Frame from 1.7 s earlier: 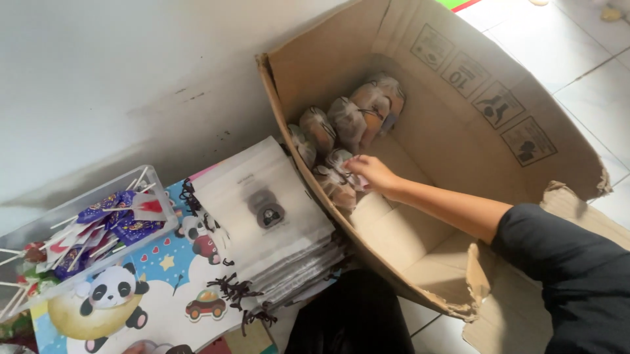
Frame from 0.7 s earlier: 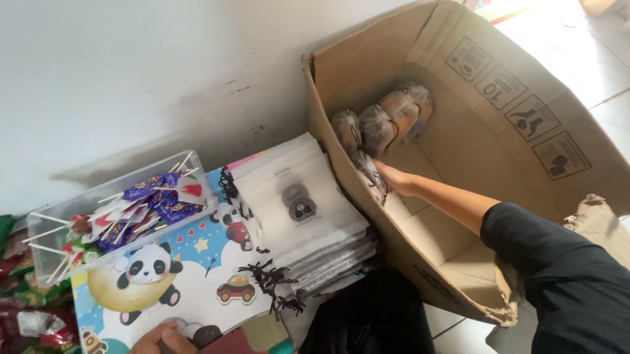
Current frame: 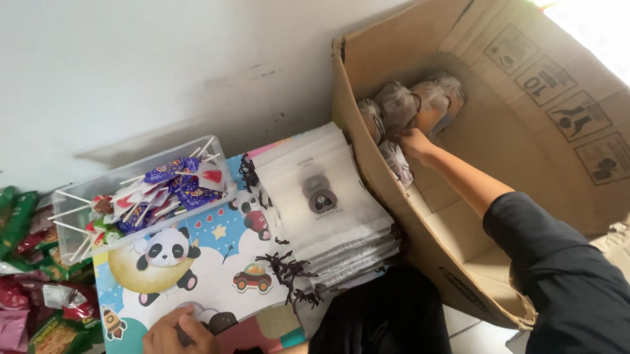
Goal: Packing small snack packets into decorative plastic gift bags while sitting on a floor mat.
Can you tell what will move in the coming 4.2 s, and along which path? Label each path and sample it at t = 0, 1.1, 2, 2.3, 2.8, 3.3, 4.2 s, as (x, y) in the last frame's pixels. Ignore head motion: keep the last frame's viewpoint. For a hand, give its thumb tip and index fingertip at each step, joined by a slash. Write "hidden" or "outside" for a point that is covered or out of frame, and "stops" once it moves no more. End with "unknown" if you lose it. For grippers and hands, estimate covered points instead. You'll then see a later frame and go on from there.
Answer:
frosted gift bag with bear print: (313, 189) (313, 189) (308, 187) (234, 227) (238, 241) (226, 261) (226, 267)
left hand: (176, 313)/(188, 309) (177, 316)/(191, 309) (232, 325)/(183, 297) (223, 326)/(194, 302) outside/(178, 347) (205, 350)/(210, 340) (189, 350)/(191, 349)
right hand: (391, 138)/(393, 146) (415, 149)/(420, 142) (344, 254)/(342, 243) (292, 297)/(292, 285) (265, 312)/(270, 306) (268, 330)/(294, 305) (281, 316)/(272, 311)

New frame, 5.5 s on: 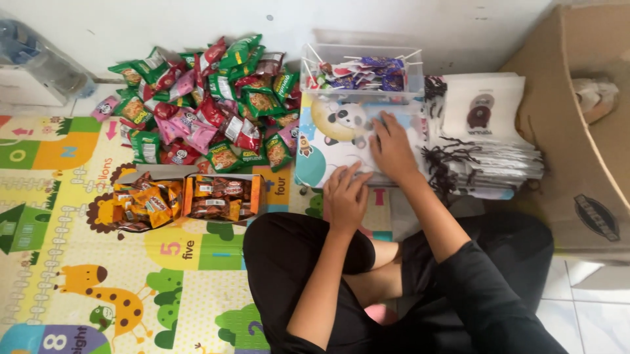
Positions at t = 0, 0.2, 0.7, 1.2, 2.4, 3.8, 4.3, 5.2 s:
red Hello Panda packet: (242, 133) (242, 133) (242, 133) (243, 130) (395, 188) (412, 194) (426, 187) (421, 170)
left hand: (364, 183)/(371, 176) (364, 183)/(371, 176) (250, 138)/(249, 131) (259, 136)/(238, 134) (386, 205)/(373, 179) (397, 180)/(390, 178) (396, 185)/(383, 167) (413, 194)/(392, 181)
right hand: (371, 138)/(373, 120) (361, 145)/(371, 120) (359, 145)/(370, 117) (362, 142)/(376, 117) (412, 199)/(382, 185) (419, 177)/(413, 176) (433, 170)/(428, 169) (412, 183)/(412, 178)

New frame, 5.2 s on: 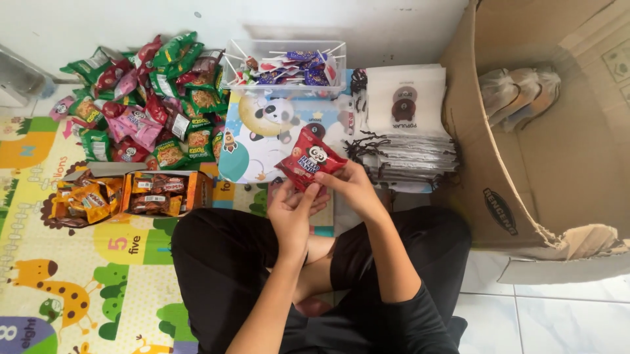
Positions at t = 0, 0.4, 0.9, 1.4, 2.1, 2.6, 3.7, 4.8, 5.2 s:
red Hello Panda packet: (311, 161) (315, 162) (287, 188) (284, 185) (236, 133) (241, 117) stops
green Garuda Rosta packet: (199, 144) (199, 144) (199, 144) (199, 144) (199, 144) (199, 144) (197, 135) (321, 184) (292, 197)
left hand: (316, 186)/(302, 174) (314, 185)/(297, 182) (297, 193)/(284, 179) (282, 185)/(272, 165) (237, 130)/(224, 126) (249, 114)/(220, 115) (200, 137)/(175, 136) (299, 207)/(310, 191) (274, 193)/(271, 175)
right hand: (311, 175)/(312, 170) (324, 163)/(319, 159) (304, 184)/(297, 172) (298, 178)/(293, 167) (299, 175)/(294, 165) (290, 180)/(283, 173) (271, 200)/(262, 195) (313, 194)/(317, 188) (297, 201)/(298, 196)

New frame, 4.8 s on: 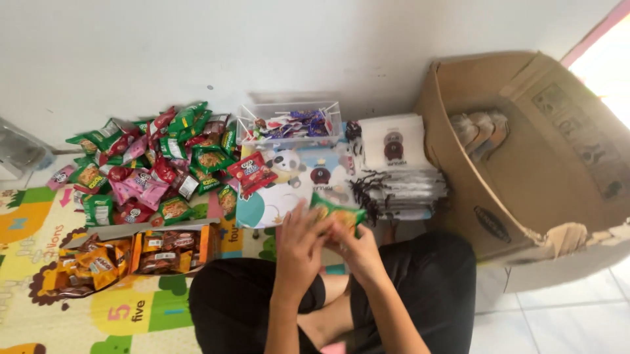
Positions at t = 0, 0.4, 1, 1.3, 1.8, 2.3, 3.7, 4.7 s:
green Garuda Rosta packet: (339, 213) (310, 230) (306, 240) (270, 215) (250, 195) (246, 197) (255, 196) (255, 196)
brown chocolate snack packet: hidden hidden hidden hidden hidden hidden (179, 241) (278, 216)
left hand: (325, 234)/(335, 217) (300, 225)/(293, 211) (291, 224)/(290, 221) (260, 216)/(255, 217) (239, 191)/(237, 196) (210, 200)/(224, 195) (187, 242)/(165, 243) (270, 220)/(262, 220)
right hand: (333, 223)/(332, 219) (318, 232)/(315, 229) (317, 231)/(318, 221) (271, 221)/(288, 193) (247, 218)/(257, 183) (230, 228)/(238, 193) (316, 226)/(320, 207) (301, 234)/(301, 212)

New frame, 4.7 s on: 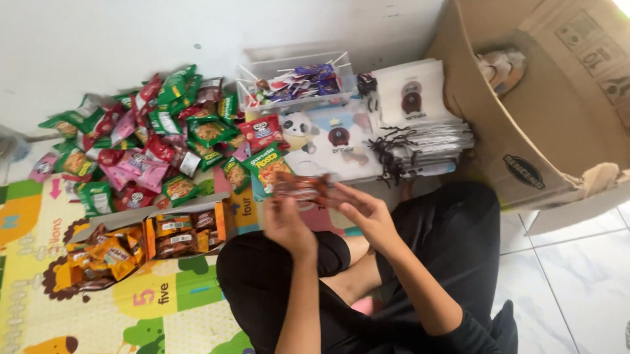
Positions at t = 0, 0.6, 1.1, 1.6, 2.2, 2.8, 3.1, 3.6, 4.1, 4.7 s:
brown chocolate snack packet: (303, 189) (329, 195) (321, 200) (333, 197) (307, 124) (283, 129) stops
small red lollipop: hidden hidden hidden hidden hidden hidden hidden hidden (257, 96) (284, 152)
left hand: (293, 194)/(284, 195) (314, 196)/(320, 201) (309, 196)/(316, 199) (293, 198)/(298, 190) (221, 203)/(229, 199) (225, 201)/(233, 195) (225, 201)/(232, 195) (227, 199)/(235, 193) (230, 197)/(237, 193) (232, 197)/(239, 193)
right hand: (335, 206)/(330, 183) (337, 203)/(338, 203) (327, 205)/(336, 188) (334, 208)/(331, 179) (314, 130)/(319, 132) (291, 138)/(306, 142) (290, 121)/(299, 125) (264, 93)/(263, 92) (247, 94)/(253, 92) (286, 155)/(291, 150)

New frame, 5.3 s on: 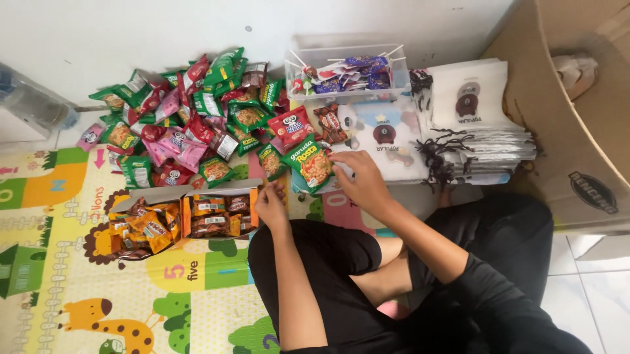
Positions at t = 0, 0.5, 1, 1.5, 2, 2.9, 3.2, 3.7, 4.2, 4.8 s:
frosted gift bag with bear print: (380, 141) (380, 141) (380, 141) (380, 141) (380, 141) (388, 142) (403, 153) (397, 177) (404, 180) (410, 176)
green Garuda Rosta packet: (310, 163) (307, 167) (316, 186) (316, 219) (392, 252) (410, 214) (419, 202) (408, 203) (406, 205) (416, 209)
left hand: (270, 186)/(277, 183) (271, 187)/(278, 184) (311, 192)/(296, 185) (313, 225)/(310, 217) (399, 245)/(396, 231) (393, 176)/(390, 177) (424, 188)/(423, 185) (393, 189)/(382, 179) (394, 180)/(391, 177) (422, 177)/(416, 192)
right hand: (335, 166)/(329, 160) (322, 190)/(316, 174) (325, 237)/(319, 216) (388, 236)/(381, 231) (404, 253)/(401, 238) (431, 216)/(428, 215) (434, 200)/(430, 201) (423, 206)/(426, 195) (420, 223)/(430, 209) (430, 217)/(441, 206)

